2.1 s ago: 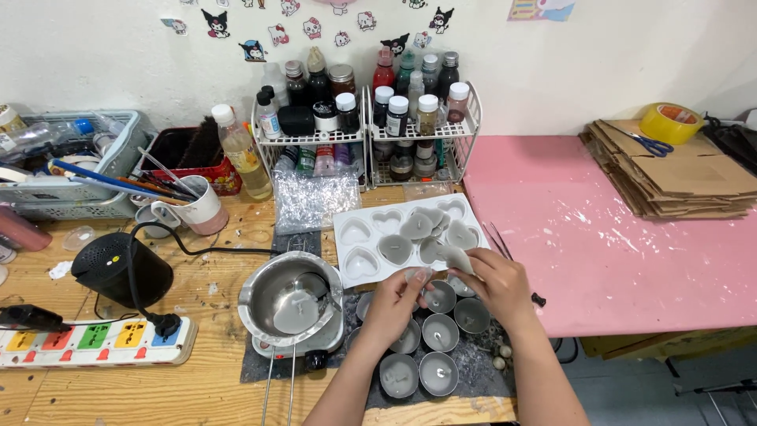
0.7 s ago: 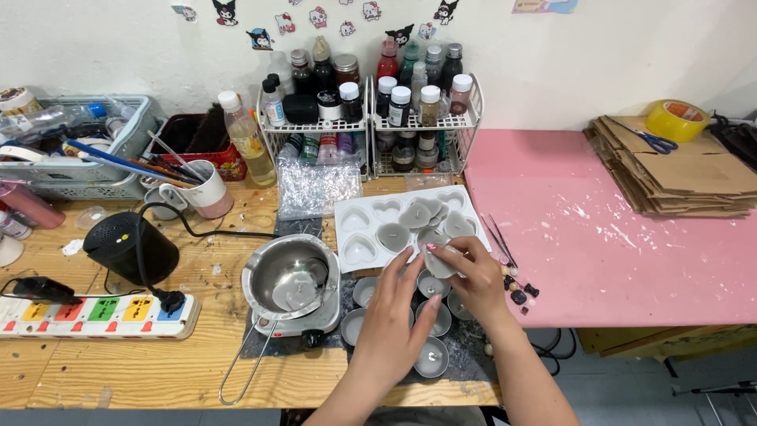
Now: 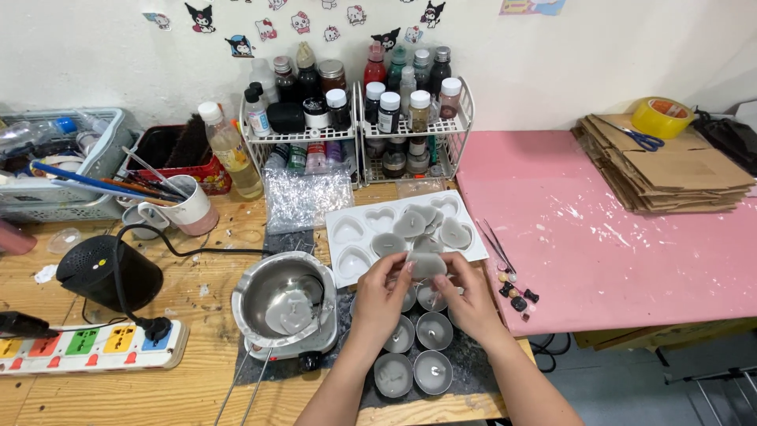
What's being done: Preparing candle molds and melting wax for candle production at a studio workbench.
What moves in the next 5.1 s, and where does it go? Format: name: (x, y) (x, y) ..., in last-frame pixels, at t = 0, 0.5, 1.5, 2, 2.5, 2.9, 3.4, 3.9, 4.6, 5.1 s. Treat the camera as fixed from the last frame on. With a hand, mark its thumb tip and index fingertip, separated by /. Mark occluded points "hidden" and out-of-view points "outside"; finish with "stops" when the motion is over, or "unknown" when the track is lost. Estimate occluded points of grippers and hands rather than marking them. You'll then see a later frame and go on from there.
flat gray wax piece: (426, 265) (428, 271) (433, 304) (428, 311) (429, 310) (436, 309) (440, 310) (435, 303) (454, 347) (440, 327)
left hand: (410, 267)/(408, 256) (406, 268)/(415, 263) (424, 294)/(420, 309) (422, 303)/(414, 309) (423, 300)/(415, 305) (429, 305)/(417, 305) (432, 310)/(420, 315) (438, 309)/(431, 294) (438, 340)/(436, 331) (425, 319)/(436, 309)
right hand: (436, 277)/(433, 265) (448, 268)/(434, 268) (450, 287)/(435, 298) (433, 293)/(431, 303) (435, 292)/(430, 299) (438, 285)/(435, 294) (438, 285)/(433, 293) (459, 296)/(452, 293) (448, 326)/(469, 329) (448, 316)/(468, 320)

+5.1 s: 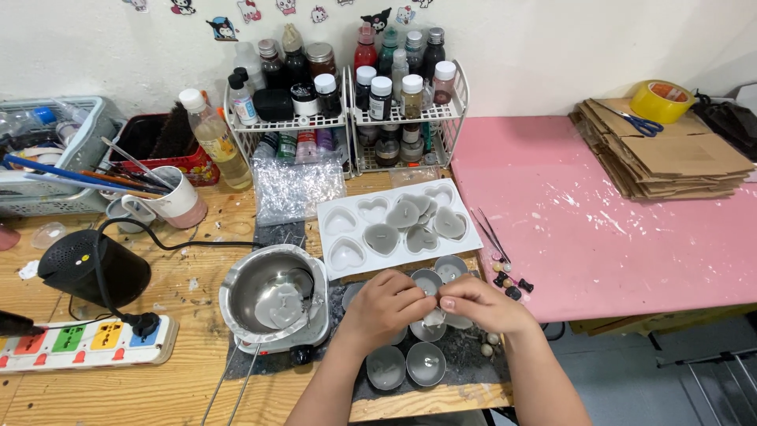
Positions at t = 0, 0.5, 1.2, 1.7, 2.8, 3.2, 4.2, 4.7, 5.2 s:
flat gray wax piece: (434, 317) (449, 323) (444, 318) (441, 324) (424, 292) (427, 252) (410, 290) (406, 287) (402, 284)
left hand: (419, 310)/(429, 300) (419, 310)/(432, 302) (416, 304)/(428, 295) (418, 309)/(432, 300) (408, 291)/(418, 288) (412, 265)/(412, 255) (405, 260)/(417, 281) (412, 265)/(419, 273) (418, 271)/(421, 281)
right hand: (442, 305)/(462, 308) (446, 305)/(442, 316) (448, 301)/(434, 294) (441, 305)/(429, 311) (472, 241)/(467, 247) (459, 245)/(452, 245) (433, 266)/(437, 254) (424, 270)/(428, 248) (422, 284)/(430, 276)

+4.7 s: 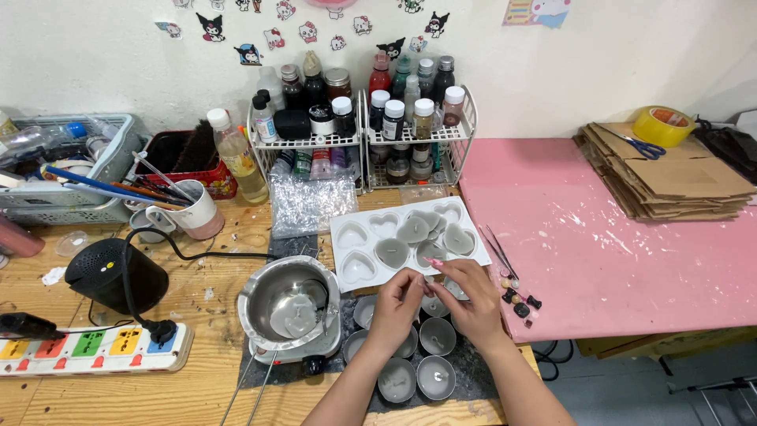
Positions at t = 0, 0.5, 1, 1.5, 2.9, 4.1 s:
left hand: (421, 279)/(427, 288) (427, 286)/(429, 296) (432, 292)/(431, 298) (434, 297)/(433, 301) (432, 289)/(431, 298) (436, 297)/(433, 300)
right hand: (433, 285)/(438, 263) (431, 299)/(439, 290) (432, 302)/(435, 295) (433, 299)/(435, 297) (429, 297)/(438, 292) (438, 293)/(436, 294)

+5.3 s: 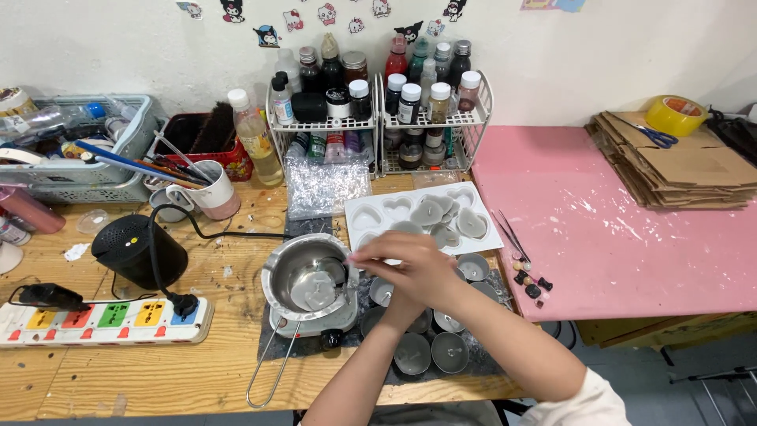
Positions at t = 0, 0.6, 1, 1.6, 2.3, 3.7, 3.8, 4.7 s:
flat gray wax piece: hidden (434, 278) (440, 288) (402, 285) (340, 280) hidden hidden hidden
small metal spoon: (339, 283) (339, 283) (339, 283) (339, 283) (339, 283) (323, 263) (329, 260) (315, 294)
left hand: (447, 272)/(445, 251) (459, 276)/(449, 270) (451, 267)/(458, 264) (351, 265)/(343, 239) (262, 390)/(257, 363) (355, 332)/(368, 344) (361, 328)/(374, 341) (351, 334)/(363, 347)
right hand: (361, 268)/(354, 256) (462, 258)/(470, 265) (484, 270)/(481, 285) (522, 286)/(519, 293) (521, 294)/(510, 282) (342, 281)/(329, 268) (346, 278)/(339, 265) (339, 301)/(330, 289)

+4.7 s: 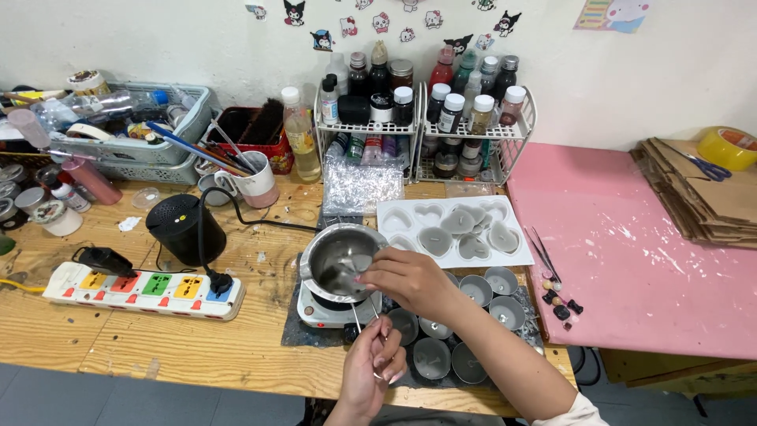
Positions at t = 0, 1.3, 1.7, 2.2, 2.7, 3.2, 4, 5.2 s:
small metal spoon: (345, 278) (363, 257) (353, 278) (360, 258) (375, 251) (365, 273) (368, 261) (374, 275)
left hand: (375, 321)/(384, 335) (371, 322)/(382, 335) (370, 321)/(381, 334) (370, 321)/(380, 335) (371, 321)/(381, 335) (370, 323)/(381, 336) (354, 333)/(370, 326) (358, 333)/(375, 326)
right hand: (369, 285)/(363, 273) (374, 279)/(371, 267) (377, 283)/(370, 275) (376, 272)/(372, 264) (402, 244)/(392, 245) (378, 290)/(375, 280) (385, 280)/(382, 267) (404, 259)/(397, 262)

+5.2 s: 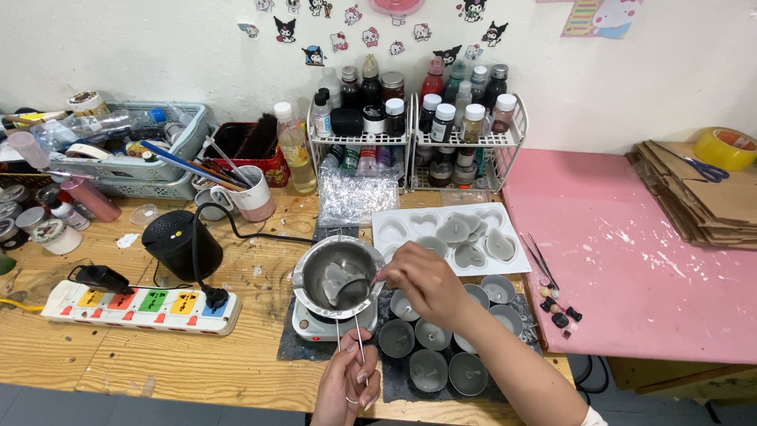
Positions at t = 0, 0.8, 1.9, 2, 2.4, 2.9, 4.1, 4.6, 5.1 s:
small metal spoon: (362, 288) (355, 272) (359, 291) (358, 277) (356, 273) (341, 287) (354, 274) (361, 279) (356, 287)
right hand: (392, 270)/(385, 273) (370, 289)/(368, 278) (378, 300)/(372, 291) (375, 293)/(371, 284) (370, 292)/(366, 280) (357, 297)/(352, 288) (371, 290)/(365, 280) stops

